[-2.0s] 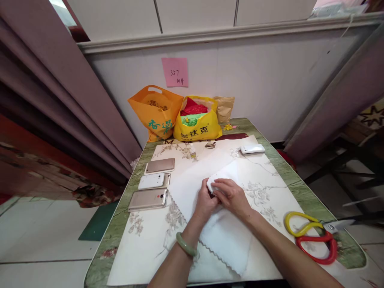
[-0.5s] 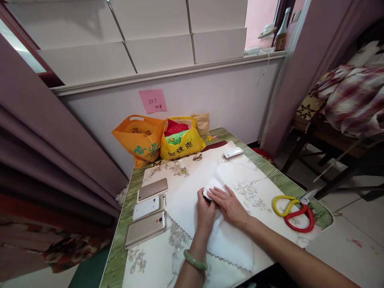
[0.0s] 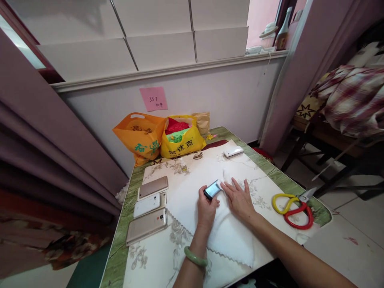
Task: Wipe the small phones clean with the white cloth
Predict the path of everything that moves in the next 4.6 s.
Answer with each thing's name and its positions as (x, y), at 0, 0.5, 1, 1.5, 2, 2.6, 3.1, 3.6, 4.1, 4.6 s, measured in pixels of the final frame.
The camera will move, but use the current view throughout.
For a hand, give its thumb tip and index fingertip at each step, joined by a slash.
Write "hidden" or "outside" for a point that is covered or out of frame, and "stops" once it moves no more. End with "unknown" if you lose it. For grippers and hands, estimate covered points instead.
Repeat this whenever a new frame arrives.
left hand: (216, 197)/(208, 188) (216, 197)/(208, 188) (216, 197)/(209, 189) (215, 195)/(210, 191) (214, 198)/(208, 190) (216, 202)/(212, 194) (214, 201)/(210, 189) stops
right hand: (229, 197)/(218, 186) (229, 195)/(218, 183) (223, 198)/(212, 185) (226, 200)/(213, 185) (232, 191)/(223, 176) (226, 197)/(215, 182) (235, 187)/(230, 175) (228, 188)/(221, 181) (229, 184)/(222, 178) (224, 185)/(220, 180)

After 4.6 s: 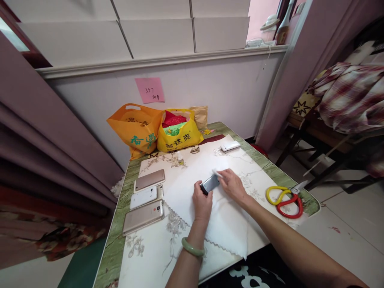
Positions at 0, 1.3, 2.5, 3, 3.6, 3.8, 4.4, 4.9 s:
small black and silver phone: (209, 184) (206, 188) (209, 184) (211, 180) (209, 182) (205, 186) (205, 182) (199, 192)
left hand: (210, 192)/(204, 182) (211, 193)/(205, 184) (211, 191)/(204, 181) (211, 187)/(208, 185) (208, 187)/(206, 185) (208, 188)/(206, 184) (200, 187)/(192, 180) (205, 190)/(202, 189)
right hand: (221, 178)/(217, 173) (214, 182)/(213, 182) (220, 176)/(220, 177) (223, 170)/(222, 172) (214, 176)/(214, 178) (211, 180)/(211, 181) (230, 166)/(231, 165) (203, 183)/(202, 182)

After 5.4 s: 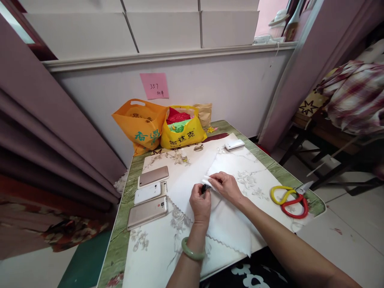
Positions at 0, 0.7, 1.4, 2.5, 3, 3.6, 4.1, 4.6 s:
small black and silver phone: (204, 188) (209, 187) (210, 184) (210, 184) (210, 184) (210, 183) (209, 185) (211, 186)
white cloth: (219, 214) (219, 213) (219, 210) (221, 208) (222, 210) (224, 203) (223, 205) (223, 208)
right hand: (212, 179)/(211, 179) (218, 177)/(216, 176) (222, 175)/(220, 176) (220, 181)/(218, 177) (224, 175)/(221, 177) (240, 165)/(237, 166) (221, 175)/(218, 169) (220, 170)/(220, 173)

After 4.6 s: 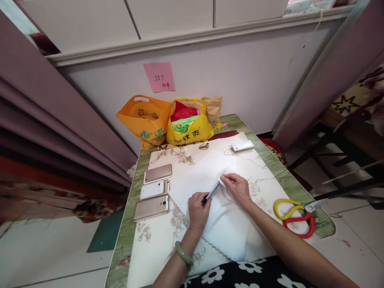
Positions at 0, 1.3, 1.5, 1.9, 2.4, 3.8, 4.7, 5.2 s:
small black and silver phone: (211, 192) (210, 193) (205, 199) (209, 193) (204, 199) (204, 200) (207, 196) (209, 194)
right hand: (222, 178)/(222, 179) (221, 181)/(219, 182) (212, 192)/(206, 193) (221, 191)/(225, 179) (214, 193)/(209, 188) (210, 194)/(207, 194) (215, 188)/(212, 189) (222, 183)/(217, 180)

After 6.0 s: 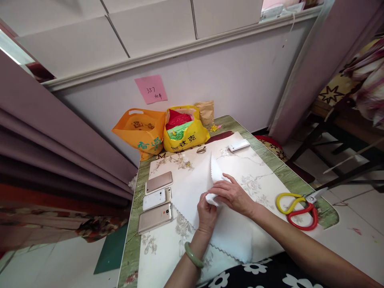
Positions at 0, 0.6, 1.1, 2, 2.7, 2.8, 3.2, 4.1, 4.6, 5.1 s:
small black and silver phone: (210, 203) (212, 196) (214, 194) (212, 196) (205, 196) (205, 196) (207, 201) (207, 191) (206, 196) (205, 189)
left hand: (214, 199)/(214, 194) (214, 199)/(214, 195) (215, 199)/(216, 193) (214, 199)/(211, 193) (202, 187)/(207, 189) (202, 188)/(207, 187) (205, 188)/(210, 190) (205, 190)/(209, 190) stops
right hand: (216, 195)/(210, 191) (224, 185)/(216, 180) (226, 188)/(218, 185) (218, 186)/(214, 186) (223, 186)/(222, 179) (218, 193)/(216, 188) (207, 185)/(207, 185) (209, 200)/(207, 200) (221, 178)/(221, 178) (213, 206)/(211, 196)

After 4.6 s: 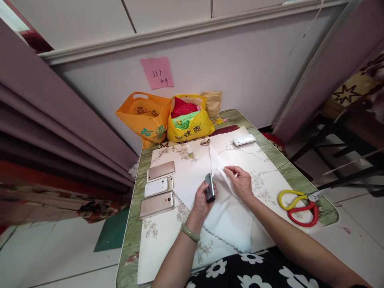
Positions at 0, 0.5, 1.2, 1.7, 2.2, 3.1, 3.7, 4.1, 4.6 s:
small black and silver phone: (209, 187) (208, 180) (211, 185) (210, 186) (211, 195) (210, 190) (209, 195) (208, 179) (211, 187)
left hand: (210, 183)/(212, 183) (211, 183)/(212, 181) (210, 181)/(210, 177) (204, 178)/(213, 176) (206, 180)/(209, 173) (196, 178)/(210, 174) stops
right hand: (225, 170)/(225, 171) (217, 197)/(215, 187) (229, 179)/(226, 174) (251, 168)/(245, 170) (218, 187)/(212, 178) (208, 191)/(205, 176) (214, 196)/(207, 184) (218, 199)/(211, 194) (213, 176)/(211, 175)

